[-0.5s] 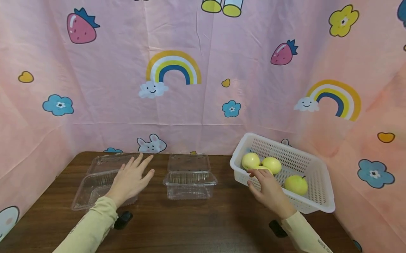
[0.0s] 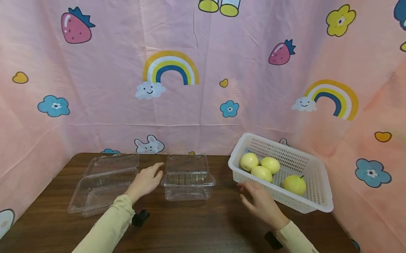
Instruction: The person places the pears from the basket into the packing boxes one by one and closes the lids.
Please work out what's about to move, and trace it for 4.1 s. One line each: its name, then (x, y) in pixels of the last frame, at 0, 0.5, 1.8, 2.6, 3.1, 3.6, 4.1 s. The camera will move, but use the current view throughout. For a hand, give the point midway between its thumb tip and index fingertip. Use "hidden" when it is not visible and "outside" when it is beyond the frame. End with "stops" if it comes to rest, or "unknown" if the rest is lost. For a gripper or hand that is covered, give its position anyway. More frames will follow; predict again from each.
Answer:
small clear plastic clamshell box: (188, 180) (189, 182) (191, 188) stops
left hand: (157, 167) (160, 175) (163, 182) stops
right hand: (232, 190) (235, 194) (253, 167) (268, 156) (281, 164) (287, 173) (286, 177)

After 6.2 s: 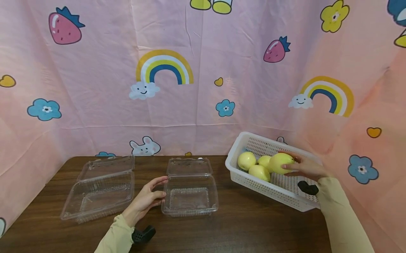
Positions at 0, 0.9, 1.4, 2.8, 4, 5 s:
yellow pear: (281, 164) (255, 159) (235, 161) (192, 186) (179, 197) (179, 193)
right hand: (272, 160) (248, 156) (228, 159) (182, 185) (168, 198) (170, 190)

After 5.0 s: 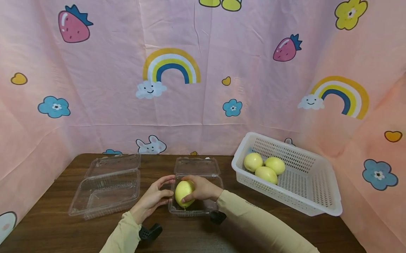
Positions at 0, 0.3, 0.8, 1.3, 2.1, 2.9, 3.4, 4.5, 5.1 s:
yellow pear: (185, 193) (184, 193) (185, 193) (186, 191) (191, 190) (196, 190) stops
right hand: (176, 190) (175, 190) (177, 189) (177, 187) (184, 180) (198, 171) (210, 165) (242, 153) (257, 151)

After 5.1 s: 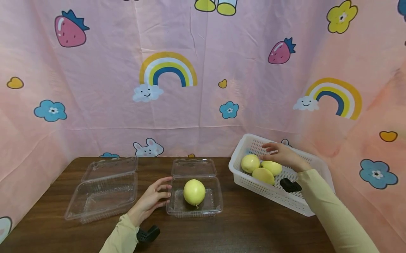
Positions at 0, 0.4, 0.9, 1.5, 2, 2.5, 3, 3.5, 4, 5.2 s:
right hand: (253, 152) (259, 154) (269, 158) (270, 161) (269, 163) (265, 163) (262, 161) (261, 162) (262, 161) (265, 155)

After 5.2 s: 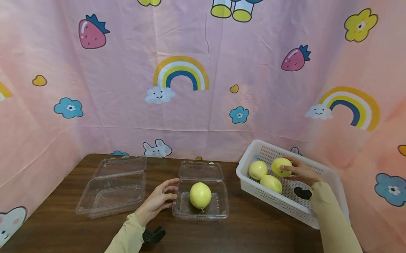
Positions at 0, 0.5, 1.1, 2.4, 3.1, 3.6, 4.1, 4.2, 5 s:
yellow pear: (282, 167) (280, 160) (277, 155) (269, 159) (257, 165) (248, 170) (236, 180) (234, 183) (223, 189)
right hand: (275, 162) (273, 155) (270, 150) (261, 155) (250, 160) (240, 167) (228, 175) (226, 178) (213, 184)

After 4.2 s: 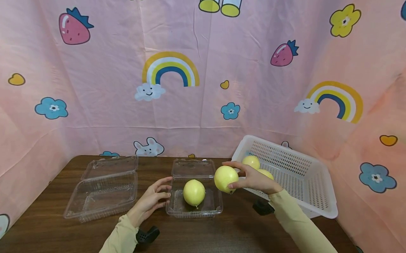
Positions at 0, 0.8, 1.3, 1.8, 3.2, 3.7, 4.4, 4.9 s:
yellow pear: (226, 179) (216, 186) (212, 186) (208, 190) (205, 196) stops
right hand: (219, 174) (206, 181) (202, 182) (199, 187) (198, 192) (200, 191) (209, 183) (211, 178)

